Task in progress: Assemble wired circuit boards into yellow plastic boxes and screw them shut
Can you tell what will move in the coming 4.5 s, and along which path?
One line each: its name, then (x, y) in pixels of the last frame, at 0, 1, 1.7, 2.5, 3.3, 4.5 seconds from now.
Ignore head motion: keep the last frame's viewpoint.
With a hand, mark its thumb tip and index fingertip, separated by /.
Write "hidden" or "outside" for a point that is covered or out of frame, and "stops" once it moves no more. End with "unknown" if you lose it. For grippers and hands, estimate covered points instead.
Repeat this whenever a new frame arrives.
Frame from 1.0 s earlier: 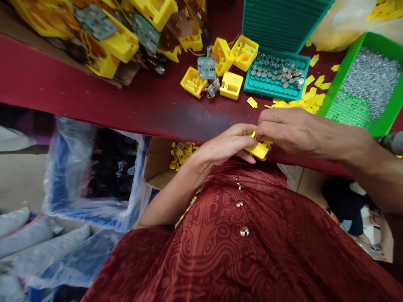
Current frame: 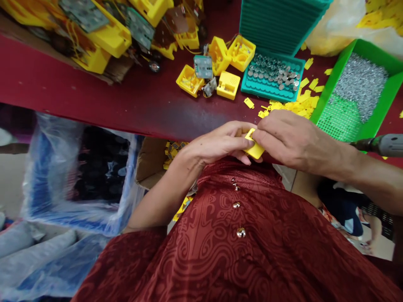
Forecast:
yellow plastic box: (254, 146) (247, 119) (242, 117) (243, 116) (245, 115) (254, 121)
left hand: (263, 153)/(271, 144) (252, 121)/(250, 106) (244, 116)/(246, 103) (247, 121)/(245, 105) (249, 116)/(248, 103) (260, 120)/(259, 109)
right hand: (257, 141)/(257, 141) (263, 113)/(265, 112) (251, 108)/(252, 104) (245, 114)/(247, 110) (249, 114)/(249, 112) (254, 115)/(265, 105)

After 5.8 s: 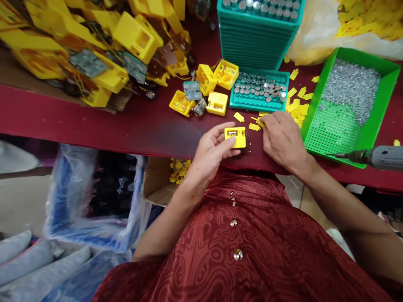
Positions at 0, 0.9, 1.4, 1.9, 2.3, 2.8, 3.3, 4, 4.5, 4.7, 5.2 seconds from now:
yellow plastic box: (235, 138) (234, 137) (239, 138) (238, 136) (242, 137) (241, 137) (243, 141) (249, 138) (272, 147) (278, 147) (282, 140)
small yellow battery cover: (260, 122) (252, 130) (250, 132) (251, 132) (246, 135) (243, 132) (245, 137) (250, 134) (273, 143) (279, 143) (283, 136)
gray electric screwdriver: (384, 157) (384, 157) (384, 157) (384, 157) (384, 157) (384, 157) (384, 157) (384, 157) outside outside outside
left hand: (239, 137)/(235, 125) (237, 135)/(237, 125) (242, 137)/(241, 127) (243, 137)/(239, 122) (246, 142)/(243, 122) (246, 137)/(244, 125) (247, 137)/(247, 132) (262, 145)/(250, 128) (287, 152)/(271, 136) (292, 155)/(276, 136) (299, 150)/(281, 131)
right hand: (266, 128)/(258, 129) (254, 132)/(249, 131) (253, 134)/(250, 136) (253, 132)/(253, 131) (247, 134)/(256, 132) (244, 136)/(254, 136) (248, 137)/(248, 130) (271, 155)/(277, 150) unknown

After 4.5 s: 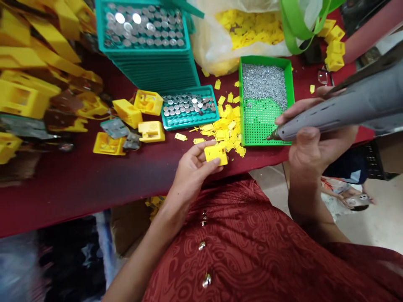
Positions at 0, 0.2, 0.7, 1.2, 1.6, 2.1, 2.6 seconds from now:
yellow plastic box: (216, 155) (221, 153) (221, 146) (219, 144) (217, 144) (236, 148) (244, 150)
small yellow battery cover: (215, 151) (220, 149) (220, 142) (218, 140) (216, 140) hidden hidden
gray electric screwdriver: (317, 104) (339, 82) (310, 65) (302, 68) (299, 68) (297, 68) (303, 72)
left hand: (226, 157)/(215, 144) (232, 157)/(219, 143) (235, 151)/(220, 137) (233, 151)/(218, 134) (230, 146)/(217, 134) (243, 156)/(239, 140) (250, 158)/(248, 142)

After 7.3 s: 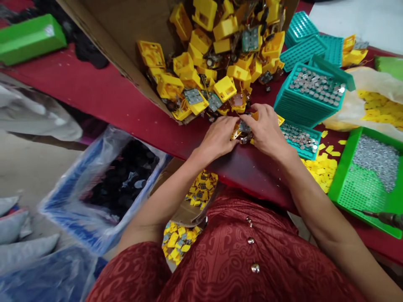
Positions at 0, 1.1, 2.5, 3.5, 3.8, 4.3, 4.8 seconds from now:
yellow plastic box: (236, 132) (223, 117) (192, 155) (245, 158) (252, 174) (251, 178) (259, 185)
small wired circuit board: (244, 127) (248, 116) (207, 149) (260, 162) (259, 161) (257, 167) (258, 169)
yellow plastic box with wired board: (254, 138) hidden (270, 150) stops
left hand: (236, 141)/(240, 122) (249, 132)/(231, 107) (211, 164)/(194, 142) (261, 173)/(242, 146) (262, 172)/(248, 163) (260, 177)/(251, 173) (256, 184)/(263, 183)
right hand: (249, 122)/(241, 116) (243, 142)/(237, 133) (208, 163)/(215, 154) (273, 164)/(270, 160) (276, 173)/(272, 172) (274, 178)/(270, 176) (278, 178)/(274, 182)

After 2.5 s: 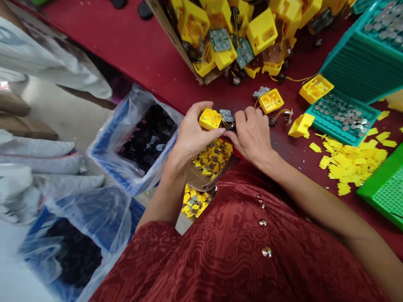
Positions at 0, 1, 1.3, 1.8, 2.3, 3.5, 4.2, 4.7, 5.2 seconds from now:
yellow plastic box: (210, 119) (272, 126) (274, 149) (272, 153) (279, 163) (295, 167) (297, 169) (308, 170) (301, 167)
small wired circuit board: (227, 116) (288, 135) (285, 137) (280, 144) (280, 147) (303, 150) (305, 152) (316, 155) (305, 147)
left hand: (229, 132)/(213, 105) (291, 145)/(271, 112) (289, 147)/(272, 137) (283, 153)/(272, 148) (276, 161)/(284, 162) (299, 166)/(295, 152) (301, 173)/(296, 155) (315, 172)/(306, 159) (324, 176)/(302, 157)
right hand: (225, 133)/(233, 124) (304, 140)/(300, 136) (302, 154)/(297, 152) (297, 160)/(291, 157) (301, 161)/(294, 165) (299, 174)/(290, 173) (301, 174)/(293, 174) (309, 176)/(296, 180) (323, 175)/(308, 170)

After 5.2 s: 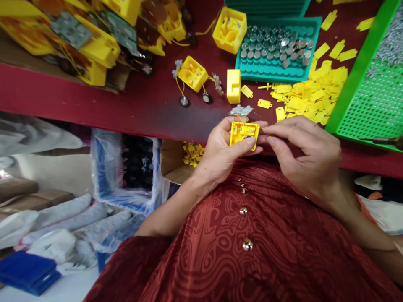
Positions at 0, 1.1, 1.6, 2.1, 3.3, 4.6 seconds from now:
yellow plastic box: (244, 136) (241, 127) (244, 127) (239, 126) (219, 132) (233, 136)
small wired circuit board: (241, 111) (232, 105) (236, 105) (233, 103) (214, 122) (236, 138)
left hand: (265, 136)/(246, 123) (244, 138)/(244, 116) (249, 138)/(247, 119) (261, 128)/(244, 112) (218, 128)/(225, 121) (234, 146)/(237, 118)
right hand: (268, 134)/(253, 136) (250, 134)/(247, 133) (254, 134)/(251, 139) (276, 123)/(270, 113) (218, 126)/(216, 130) (242, 134)/(236, 136)

